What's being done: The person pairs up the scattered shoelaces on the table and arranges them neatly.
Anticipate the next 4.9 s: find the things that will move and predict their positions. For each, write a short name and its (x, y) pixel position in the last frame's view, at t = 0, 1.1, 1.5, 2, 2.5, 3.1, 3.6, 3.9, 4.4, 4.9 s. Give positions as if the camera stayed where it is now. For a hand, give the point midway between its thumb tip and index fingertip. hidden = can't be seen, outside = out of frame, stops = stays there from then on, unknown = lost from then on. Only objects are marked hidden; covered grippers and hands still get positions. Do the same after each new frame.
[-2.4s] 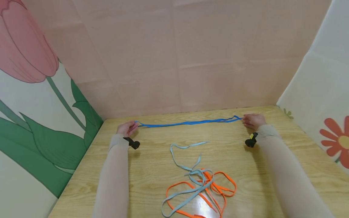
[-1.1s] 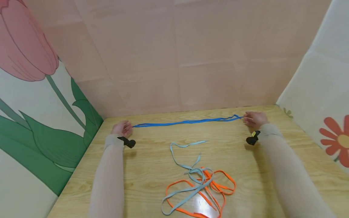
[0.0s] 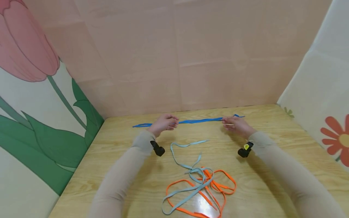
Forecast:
light blue shoelace: (183, 166) (183, 166) (183, 166) (180, 164) (180, 156) stops
light blue shoelace: (185, 199) (185, 199) (185, 199) (185, 199) (185, 199) (185, 199) (188, 195) (194, 184) (196, 180) (197, 180)

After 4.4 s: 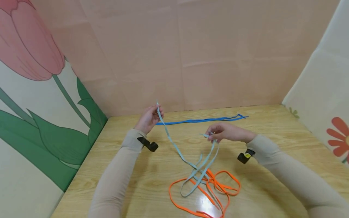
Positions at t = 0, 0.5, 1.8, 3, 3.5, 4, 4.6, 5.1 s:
light blue shoelace: (198, 180) (199, 179) (206, 168) (210, 172) stops
right hand: (214, 138) (213, 139) (231, 111) (220, 139) (205, 153) (205, 153) (197, 142) (205, 122)

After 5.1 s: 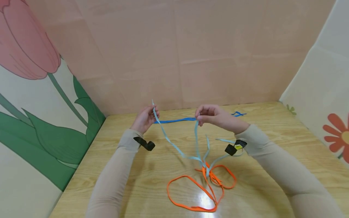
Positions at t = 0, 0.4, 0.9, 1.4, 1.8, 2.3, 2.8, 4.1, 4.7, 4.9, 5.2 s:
orange shoelace: (181, 177) (181, 177) (181, 177) (181, 177) (181, 177) (181, 177) (188, 177) (184, 187) stops
left hand: (162, 106) (163, 107) (162, 108) (162, 108) (162, 109) (162, 109) (161, 109) (162, 109) (163, 109) (161, 109) (154, 103)
right hand: (203, 120) (201, 133) (204, 144) (206, 143) (208, 142) (196, 173) (196, 171) (192, 158) (207, 151) (209, 150) (212, 132)

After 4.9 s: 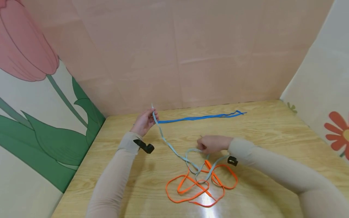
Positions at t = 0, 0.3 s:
left hand: (161, 109) (154, 104)
right hand: (210, 150) (213, 132)

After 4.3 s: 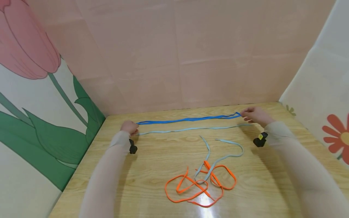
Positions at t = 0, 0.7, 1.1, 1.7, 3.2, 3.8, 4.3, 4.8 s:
light blue shoelace: (210, 170) (210, 170) (210, 170) (210, 170) (204, 170) (190, 117) (190, 116) (190, 123)
left hand: (144, 127) (200, 134) (212, 138) (200, 145) (179, 118) (142, 98) (133, 120) (130, 132)
right hand: (247, 113) (232, 121) (232, 122) (230, 125) (229, 126) (251, 101) (261, 106) (262, 116)

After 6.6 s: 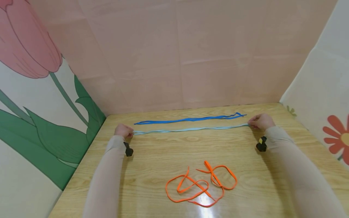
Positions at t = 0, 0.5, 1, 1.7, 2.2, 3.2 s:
orange shoelace: (185, 187) (185, 187) (185, 187) (185, 187) (186, 187) (192, 176)
left hand: (139, 131) (137, 133) (134, 134) (178, 129) (196, 170) (187, 125)
right hand: (256, 123) (255, 123) (257, 120) (240, 117) (238, 119) (226, 127)

